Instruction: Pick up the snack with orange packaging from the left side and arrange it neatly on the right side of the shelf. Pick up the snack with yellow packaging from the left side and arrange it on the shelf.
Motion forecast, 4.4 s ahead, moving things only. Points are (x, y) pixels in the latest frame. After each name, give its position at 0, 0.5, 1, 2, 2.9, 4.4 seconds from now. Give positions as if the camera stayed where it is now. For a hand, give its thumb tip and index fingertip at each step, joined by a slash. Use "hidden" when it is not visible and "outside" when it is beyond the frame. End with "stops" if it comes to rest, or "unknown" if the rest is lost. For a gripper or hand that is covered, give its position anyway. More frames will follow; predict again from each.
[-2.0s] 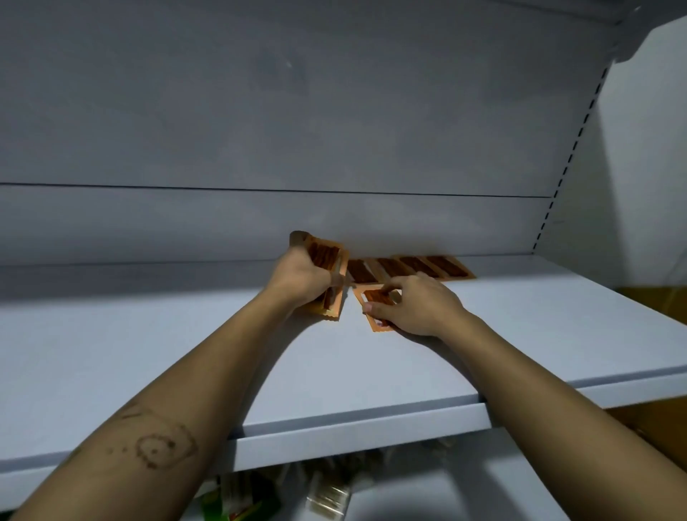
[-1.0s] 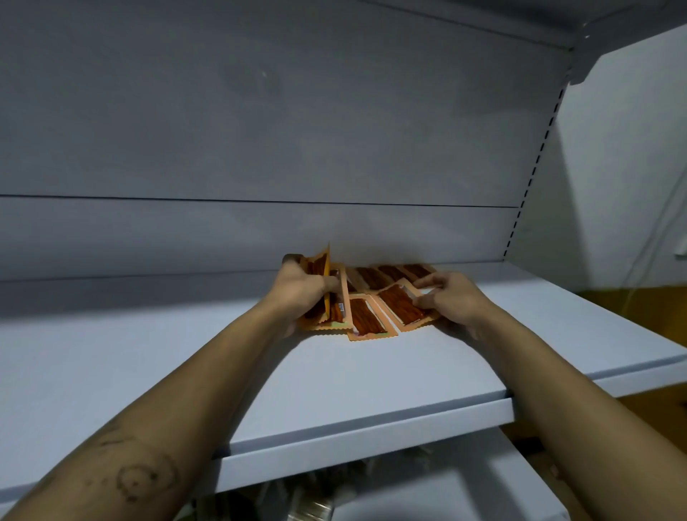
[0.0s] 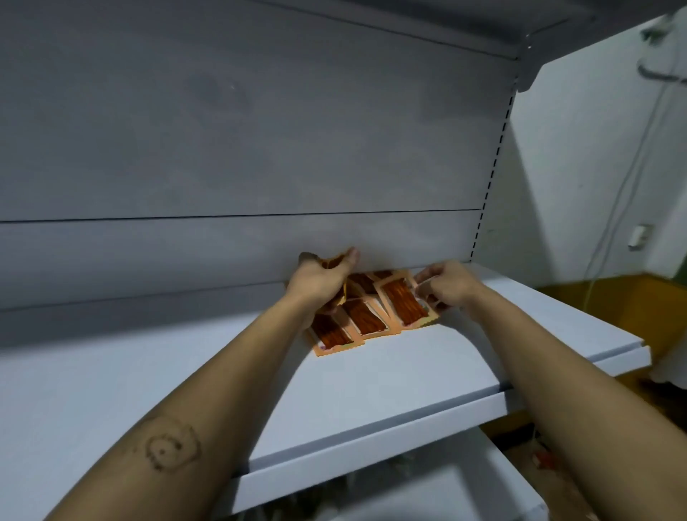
orange snack sachet: (405, 301) (403, 315) (403, 315) (403, 315) hidden hidden
orange snack sachet: (337, 279) (392, 258) (430, 306) hidden hidden hidden
left hand: (359, 244)/(338, 275) (388, 247)/(365, 231) (379, 306)/(361, 286) (340, 336)/(323, 307) unknown
right hand: (420, 294)/(415, 288) (388, 245)/(392, 229) (425, 283)/(426, 283) (344, 305)/(334, 297) unknown

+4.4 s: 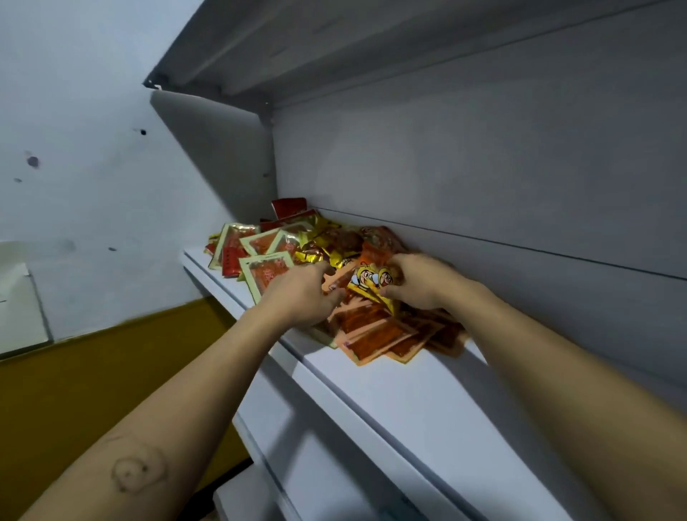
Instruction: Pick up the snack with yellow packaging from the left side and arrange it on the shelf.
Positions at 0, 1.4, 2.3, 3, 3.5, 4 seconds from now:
orange and yellow cartoon snack bag: (376, 274) (394, 219) (422, 237) (412, 227) (331, 196) (342, 198)
orange and yellow cartoon snack bag: hidden hidden (405, 243) (394, 236) (310, 203) (323, 208)
orange and yellow cartoon snack bag: hidden hidden (386, 212) (382, 238) (299, 205) hidden
left hand: (348, 289)/(334, 268) (379, 225)/(373, 188) (369, 205)/(370, 212) (361, 230)/(360, 236) (309, 188)/(324, 205) (303, 205)/(311, 208)
right hand: (378, 290)/(387, 265) (382, 222)/(410, 208) (418, 232)/(420, 238) (393, 229)/(410, 229) (324, 200)/(326, 196) (321, 207)/(344, 194)

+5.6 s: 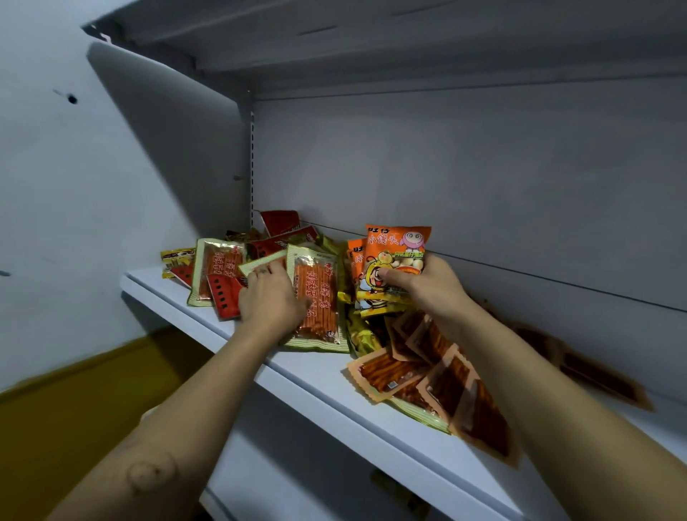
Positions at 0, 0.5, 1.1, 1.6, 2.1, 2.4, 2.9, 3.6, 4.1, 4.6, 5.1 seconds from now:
orange and yellow cartoon snack bag: (394, 263) (396, 268) (676, 283) hidden hidden hidden hidden hidden hidden hidden hidden
orange and yellow cartoon snack bag: (360, 273) (362, 273) (615, 271) hidden hidden hidden hidden hidden hidden hidden hidden
orange and yellow cartoon snack bag: hidden (350, 275) (566, 270) hidden hidden hidden hidden hidden hidden hidden hidden
green-edged snack stick pack: (317, 299) (317, 322) stops
left hand: (313, 295)/(278, 265) (365, 260)/(345, 257) (584, 271)/(547, 258) unknown
right hand: (376, 269)/(384, 259) (381, 279)/(387, 261) (598, 298)/(595, 284) unknown

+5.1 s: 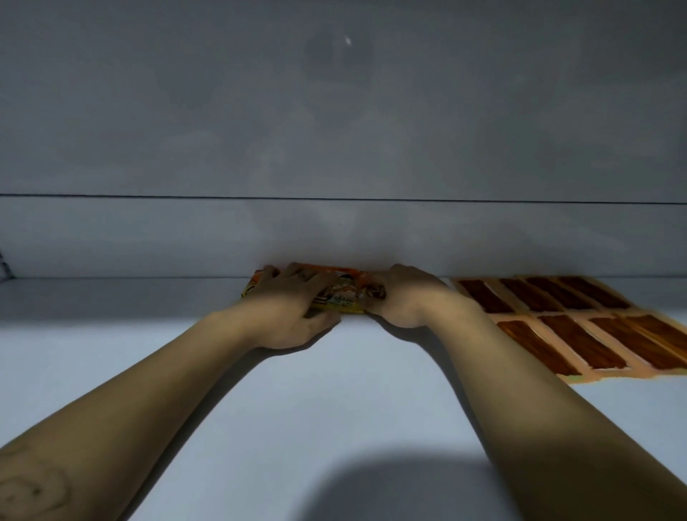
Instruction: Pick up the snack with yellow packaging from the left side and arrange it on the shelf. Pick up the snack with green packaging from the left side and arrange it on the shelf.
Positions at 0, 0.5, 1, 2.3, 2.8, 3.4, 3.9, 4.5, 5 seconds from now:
orange and yellow cartoon snack bag: (339, 289) (324, 288) (334, 291) (347, 290) stops
orange and yellow cartoon snack bag: (268, 286) (278, 294) (290, 292) (305, 295) (294, 287) stops
left hand: (339, 311)/(340, 272) (288, 299)/(291, 278) (313, 296)/(318, 270) (330, 305)/(318, 270) outside unknown
right hand: (356, 298)/(359, 291) (326, 310)/(322, 290) (381, 291)/(373, 277) (352, 287)/(356, 247) outside unknown

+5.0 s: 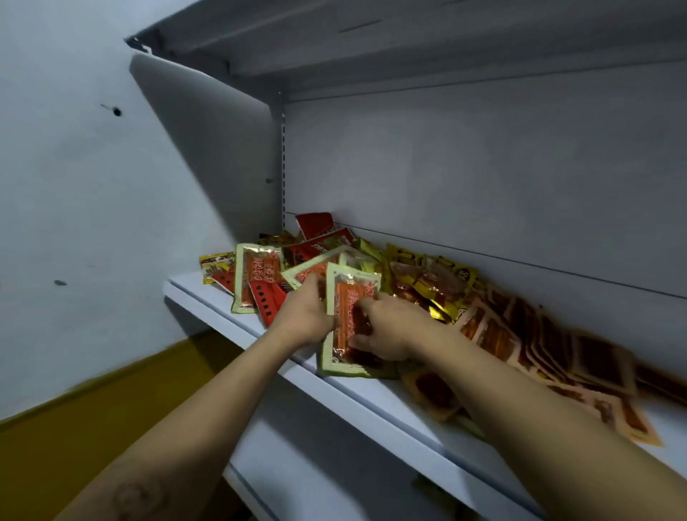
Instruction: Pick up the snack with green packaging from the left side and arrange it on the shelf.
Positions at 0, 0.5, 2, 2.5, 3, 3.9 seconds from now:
green-edged snack stick pack: (353, 319) (317, 264) hidden hidden hidden hidden
left hand: (341, 319)/(328, 283) (294, 245)/(294, 252) unknown
right hand: (347, 339)/(355, 303) (324, 273)/(353, 247) unknown

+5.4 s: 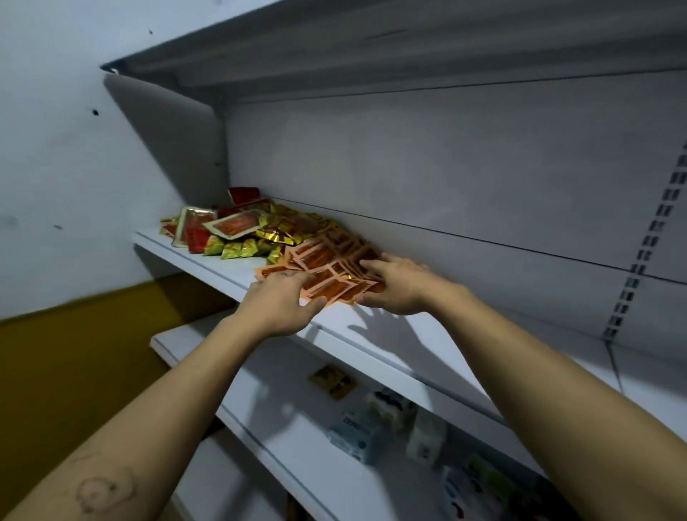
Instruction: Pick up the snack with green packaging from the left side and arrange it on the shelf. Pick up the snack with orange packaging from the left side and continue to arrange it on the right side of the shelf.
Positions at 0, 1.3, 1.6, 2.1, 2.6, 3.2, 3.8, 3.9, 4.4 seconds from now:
stack of orange snack sachets: (333, 289) (353, 280) (363, 282) (368, 279) (361, 263) (362, 268) (342, 259) (338, 257) (347, 264)
left hand: (326, 295)/(314, 271) (357, 279)/(345, 280) (366, 286)/(350, 275) (372, 285)/(369, 267) (363, 281)/(356, 248) (364, 287)/(359, 258) (350, 257)/(341, 248) (348, 255)/(336, 246) (357, 268)/(348, 250)
right hand: (354, 295)/(359, 255) (371, 286)/(382, 290) (373, 279)/(372, 284) (357, 274)/(367, 269) (351, 264)/(362, 242) (348, 276)/(373, 228) (396, 275)/(403, 261) (379, 273)/(387, 262) (363, 247)/(366, 251)

